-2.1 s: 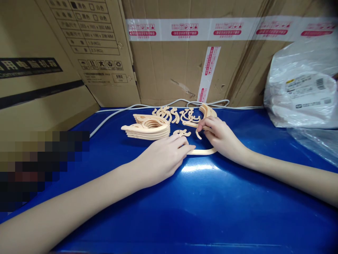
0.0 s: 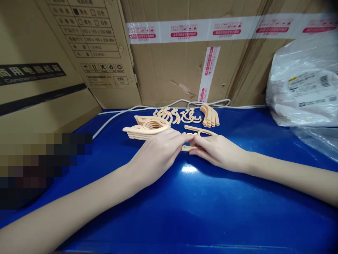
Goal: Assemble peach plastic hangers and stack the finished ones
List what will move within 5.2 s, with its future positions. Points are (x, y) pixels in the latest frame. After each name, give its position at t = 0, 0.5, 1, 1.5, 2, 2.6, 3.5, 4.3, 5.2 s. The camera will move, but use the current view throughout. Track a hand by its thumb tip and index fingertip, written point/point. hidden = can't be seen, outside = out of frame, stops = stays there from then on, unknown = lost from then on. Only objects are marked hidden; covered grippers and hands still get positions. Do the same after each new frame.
small peach plastic hook: (189, 135) (191, 134) (188, 132) (184, 136) (180, 140) (181, 142) (182, 146) hidden hidden
left hand: (185, 144)/(193, 142) (180, 138)/(193, 136) (178, 136)/(184, 137) (185, 139)/(177, 148) (179, 142)/(171, 150) (179, 142)/(172, 149) (185, 152)/(174, 150) (184, 150)/(173, 150) (183, 153)/(172, 155)

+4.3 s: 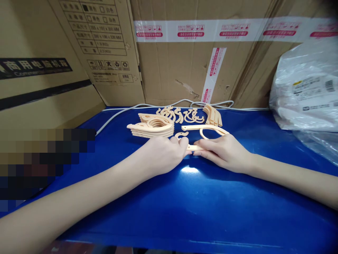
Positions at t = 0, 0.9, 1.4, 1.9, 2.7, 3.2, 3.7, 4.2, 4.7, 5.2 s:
peach folding hanger frame: (208, 135) (206, 137) (207, 136) (208, 136) (207, 136) (202, 136) (202, 137) (206, 147) (205, 154) (204, 153)
small peach plastic hook: hidden hidden hidden hidden hidden hidden hidden (180, 164) (186, 164) (189, 155)
left hand: (188, 148)/(176, 148) (187, 151)/(176, 153) (186, 151)/(175, 155) (185, 153)/(175, 156) (187, 153)/(176, 157) (185, 146)/(174, 149) (183, 148)/(173, 149) (187, 154)/(184, 150) (185, 150)/(193, 151) (198, 174)/(193, 156)
right hand: (197, 153)/(197, 153) (195, 153)/(198, 155) (194, 154)/(196, 155) (196, 154)/(197, 154) (196, 153)/(196, 153) (201, 140)/(198, 135) (202, 129)/(199, 137) (203, 130)/(197, 133) (201, 134)/(198, 135) (199, 136)/(197, 135)

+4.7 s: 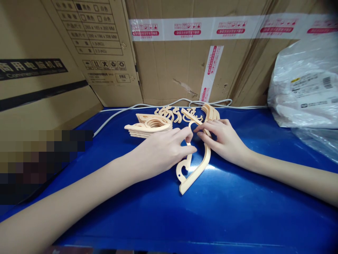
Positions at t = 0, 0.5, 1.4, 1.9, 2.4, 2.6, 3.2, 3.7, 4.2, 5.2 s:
peach folding hanger frame: (203, 154) (203, 152) (202, 150) (203, 158) (206, 162) (206, 164) (205, 168) (201, 166) (188, 159) (186, 149)
small peach plastic hook: (184, 164) (188, 155) hidden hidden hidden hidden hidden hidden hidden hidden
small peach plastic hook: (180, 133) (180, 133) (180, 133) (180, 133) (181, 135) (187, 138) (194, 129) (215, 129) (204, 126) (202, 125)
left hand: (183, 150)/(192, 151) (196, 174)/(191, 156) (189, 161)/(190, 162) (193, 167)/(193, 168) (194, 170)/(195, 172) (193, 173)/(200, 172) (186, 162)/(193, 170) (196, 169)/(189, 166) (184, 153)/(176, 153) (190, 149)/(182, 146)
right hand: (199, 133)/(196, 135) (198, 135)/(195, 135) (197, 135)/(198, 143) (197, 148)/(197, 157) (196, 136)/(185, 137) (193, 139)/(190, 136) (205, 121)/(204, 122) (218, 109)/(218, 109) (198, 130)/(194, 123) (201, 126)/(199, 127)

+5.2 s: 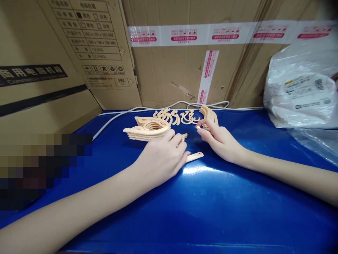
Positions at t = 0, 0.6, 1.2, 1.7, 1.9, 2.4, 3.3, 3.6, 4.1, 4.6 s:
peach folding hanger frame: (184, 151) (183, 151) (186, 144) (186, 142) (186, 142) (187, 142) (187, 142) (187, 142) (187, 144) (188, 145)
small peach plastic hook: (200, 128) (199, 126) (202, 132) (202, 132) (204, 133) (204, 134) (203, 134) (203, 135) (202, 139) (203, 141)
left hand: (188, 152)/(180, 148) (193, 160)/(187, 162) (193, 147)/(188, 152) (191, 145)/(193, 147) (191, 145)/(193, 151) (191, 146)/(194, 149) (191, 146)/(194, 146) (191, 147)/(195, 146) (191, 149)/(193, 152) (193, 149)/(198, 149)
right hand: (198, 128)/(197, 129) (202, 128)/(199, 130) (203, 130)/(203, 140) (200, 136)/(202, 141) (196, 140)/(201, 143) (196, 142)/(202, 144) (194, 140)/(198, 141) (195, 140)/(201, 144) (197, 144)/(198, 144) (199, 146)/(199, 144)

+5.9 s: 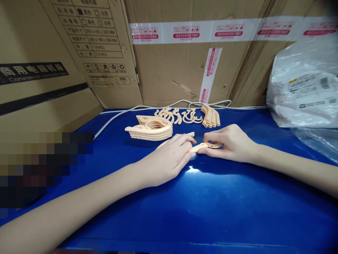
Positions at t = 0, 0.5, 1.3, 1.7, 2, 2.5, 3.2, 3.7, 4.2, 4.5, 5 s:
peach folding hanger frame: (191, 147) (191, 147) (194, 161) (191, 154) (191, 154) (190, 156) (189, 156) (189, 154) (190, 155) stops
small peach plastic hook: (213, 145) (213, 146) (227, 163) (203, 147) (204, 150) (207, 155) (205, 155) (201, 147) (200, 145) (200, 145) hidden
left hand: (195, 153)/(201, 148) (195, 154)/(202, 149) (191, 151)/(197, 141) (189, 147)/(193, 138) (187, 147)/(191, 138) (188, 150)/(191, 141) (187, 154)/(192, 144) (179, 151)/(194, 141) (176, 150)/(195, 144) (176, 150)/(194, 147) (175, 149)/(200, 143)
right hand: (199, 151)/(210, 150) (200, 153)/(210, 151) (217, 179)/(211, 173) (204, 165)/(195, 149) (205, 166)/(195, 155) (204, 174)/(197, 164) (205, 167)/(201, 161) (206, 156)/(203, 158) (205, 152)/(204, 156) (205, 153)/(202, 155) (207, 151)/(204, 149)

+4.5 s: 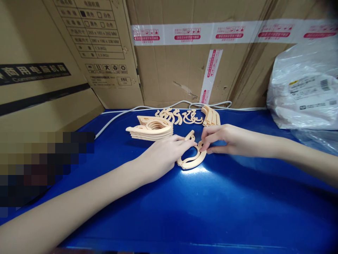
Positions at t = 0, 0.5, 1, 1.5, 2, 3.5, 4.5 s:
peach folding hanger frame: (190, 155) (193, 155) (206, 155) (198, 154) (195, 144) (153, 123) (154, 124)
left hand: (177, 151)/(195, 148) (176, 149)/(201, 144) (194, 157)/(206, 148) (202, 172)/(199, 145) (195, 159)/(194, 132) (148, 130)/(154, 115) (150, 132)/(156, 115)
right hand: (205, 153)/(202, 156) (207, 151)/(205, 150) (209, 146)/(205, 145) (205, 168)/(200, 145) (205, 139)/(211, 146) (199, 157)/(190, 145) (199, 157)/(190, 145)

